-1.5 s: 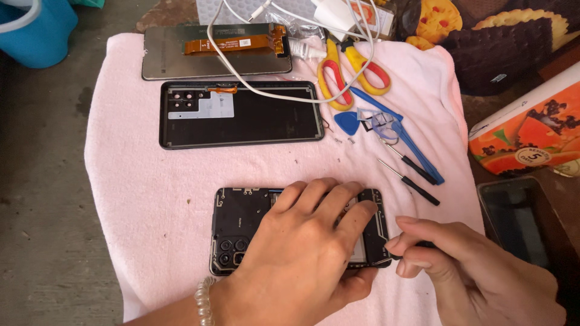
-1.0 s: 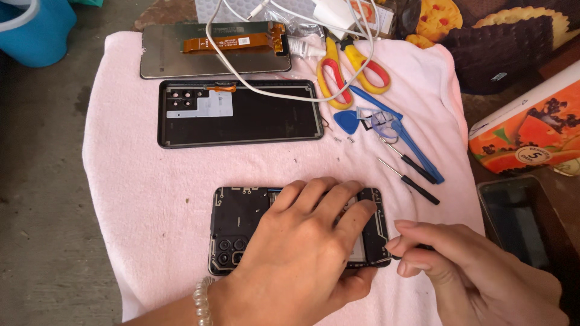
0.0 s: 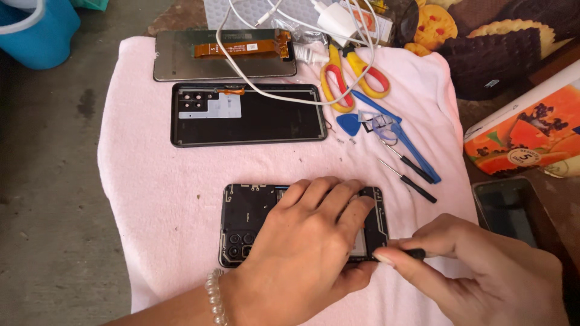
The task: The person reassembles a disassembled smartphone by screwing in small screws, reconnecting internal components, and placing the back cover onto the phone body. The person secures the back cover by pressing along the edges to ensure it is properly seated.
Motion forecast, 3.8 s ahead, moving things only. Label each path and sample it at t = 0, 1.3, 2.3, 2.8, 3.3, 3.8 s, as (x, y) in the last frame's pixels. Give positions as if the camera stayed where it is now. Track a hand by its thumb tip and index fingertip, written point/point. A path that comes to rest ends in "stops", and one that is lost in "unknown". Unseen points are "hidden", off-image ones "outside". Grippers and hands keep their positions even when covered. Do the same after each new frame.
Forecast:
black-handled precision screwdriver: (402, 255) (447, 186) (472, 197) (453, 199) (435, 243) (419, 251)
tiny silver screw: hidden hidden (412, 210) (409, 213) (397, 251) hidden
left hand: (363, 271)/(363, 203) (337, 150)/(352, 142) (407, 205)/(408, 220) (385, 216)/(390, 218) (370, 256)/(387, 247) (364, 265)/(386, 252)
right hand: (394, 254)/(410, 254) (463, 181)/(460, 173) (506, 183)/(502, 171) (468, 189)/(464, 176) (439, 234)/(442, 221) (420, 251)/(421, 242)

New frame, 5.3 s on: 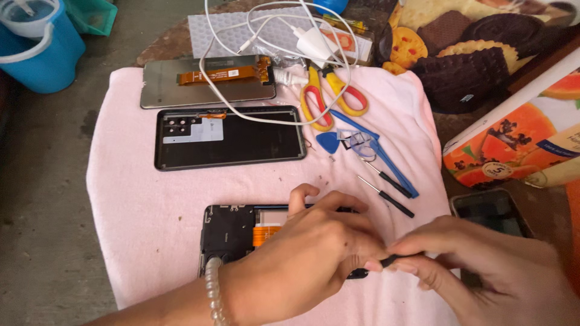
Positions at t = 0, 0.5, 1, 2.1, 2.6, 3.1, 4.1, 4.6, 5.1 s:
black-handled precision screwdriver: (388, 262) (394, 264) (388, 273) (429, 154) (371, 177) (295, 184) (295, 173) (298, 162) (303, 163)
left hand: (350, 268)/(377, 268) (384, 273)/(389, 270) (307, 236)/(364, 210) (331, 150)/(332, 155) (252, 181)/(250, 178) (214, 213)/(219, 210) (240, 175)/(260, 198) (245, 178)/(265, 202) (240, 176)/(268, 202)
right hand: (405, 259)/(401, 245) (393, 276)/(414, 241) (389, 283)/(400, 272) (449, 158)/(459, 142) (379, 169)/(383, 148) (313, 183)/(304, 160) (308, 167)/(324, 145) (311, 147)/(329, 128) (314, 150)/(331, 129)

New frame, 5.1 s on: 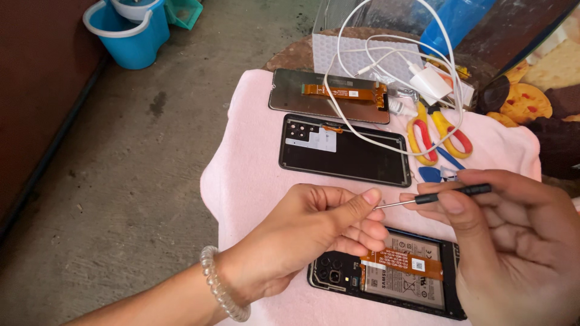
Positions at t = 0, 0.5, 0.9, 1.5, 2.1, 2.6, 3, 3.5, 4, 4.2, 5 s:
black-handled precision screwdriver: (433, 197) (440, 197) (442, 207) (442, 208) (446, 222) (447, 223) (434, 215) (364, 208) (357, 211) (354, 215) (347, 210)
tiny silver screw: (376, 207) (381, 207) (379, 204) (379, 199) (385, 199) (386, 195) (378, 208) (331, 213) hidden hidden hidden
left hand: (370, 194)/(379, 223) (369, 198)/(384, 214) (367, 194)/(391, 214) (366, 192)/(392, 211) (372, 190)/(398, 210) (372, 189)/(398, 205) (374, 201)/(384, 216) (313, 211)/(327, 209) (319, 231)/(328, 214) (312, 229)/(325, 217) (335, 237)/(328, 200)
right hand: (453, 189)/(473, 174) (466, 188)/(482, 177) (458, 203)/(468, 193) (459, 209)/(472, 200) (456, 222)/(465, 221) (478, 230)/(483, 223) (457, 217)/(476, 204) (377, 209)/(386, 194) (364, 213)/(375, 195) (360, 217)/(369, 200) (336, 194)/(379, 213)

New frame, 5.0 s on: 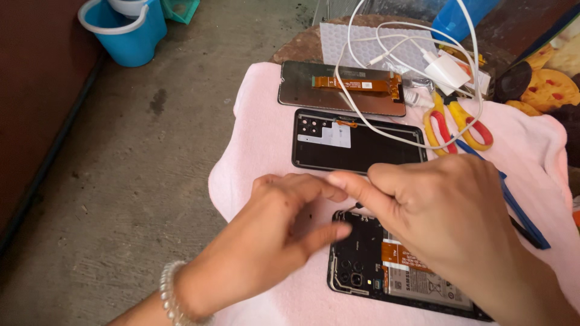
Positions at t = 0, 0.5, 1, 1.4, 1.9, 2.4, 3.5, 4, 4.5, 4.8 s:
black-handled precision screwdriver: (360, 205) (356, 196) (365, 193) (361, 194) (356, 190) (509, 141) (486, 199) (501, 219) (542, 208) (479, 207)
left hand: (350, 235)/(341, 195) (346, 206)/(365, 200) (357, 208)/(357, 205) (349, 232)/(360, 205) (335, 304)/(355, 177) (335, 295)/(357, 206) (418, 192)/(417, 203) (416, 209)/(431, 231) (416, 203)/(422, 222) (417, 216)/(414, 233)
right hand: (348, 188)/(394, 207) (364, 194)/(358, 185) (350, 204)/(385, 190) (381, 181)/(370, 170) (344, 199)/(357, 186) (560, 108)/(552, 119) (520, 194)/(525, 179) (507, 218)/(555, 178) (540, 218)/(539, 184) (483, 221)/(456, 193)

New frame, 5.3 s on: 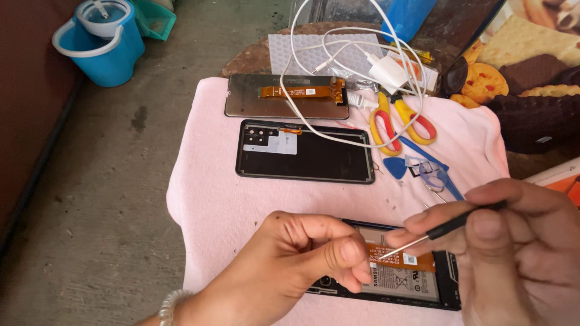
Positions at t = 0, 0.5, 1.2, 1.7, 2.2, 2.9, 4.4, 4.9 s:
black-handled precision screwdriver: (442, 229) (436, 241) (437, 236) (413, 245) (428, 248) (419, 257) (347, 270) (346, 270)
tiny silver screw: hidden (369, 266) (371, 258) (355, 259) (365, 245) (363, 244) (316, 278) (310, 282)
left hand: (355, 245)/(362, 268) (361, 251)/(372, 269) (361, 249)/(373, 271) (351, 240)/(372, 253) (354, 233)/(370, 259) (353, 228)/(372, 254) (307, 305)/(307, 280) (304, 300)/(302, 285)
right hand: (488, 212)/(482, 193) (480, 220)/(475, 204) (476, 214)/(475, 208) (449, 235)/(454, 215) (487, 255)/(474, 227) (469, 277)/(433, 246) (362, 258)/(363, 247) (359, 258)/(357, 251)

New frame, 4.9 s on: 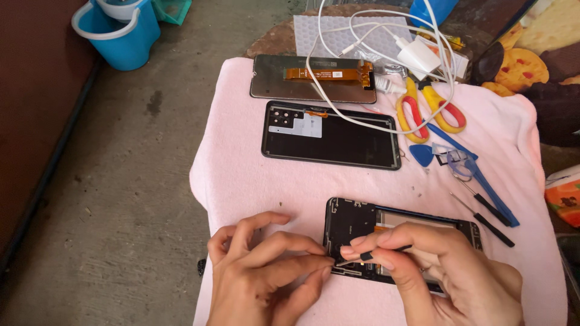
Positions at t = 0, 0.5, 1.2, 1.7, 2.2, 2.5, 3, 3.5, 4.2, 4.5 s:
black-handled precision screwdriver: (373, 254) (387, 253) (402, 246) (398, 248) (387, 255) (376, 260) (375, 261) (371, 261) (367, 259) (365, 259)
left hand: (328, 283)/(326, 267) (331, 297)/(329, 288) (313, 285)/(326, 267) (322, 274)/(322, 251) (325, 287)/(334, 243) (325, 280)/(330, 244) (336, 282)/(331, 248) (329, 274)/(322, 245) (330, 281)/(319, 232) (332, 280)/(321, 233)
right hand: (387, 243)/(385, 235) (393, 249)/(396, 238) (417, 245)/(419, 223) (412, 246)/(413, 225) (398, 250)/(402, 235) (385, 259)/(390, 245) (385, 258)/(389, 246) (382, 262)/(387, 247) (384, 259)/(383, 242) (379, 259)/(378, 244)

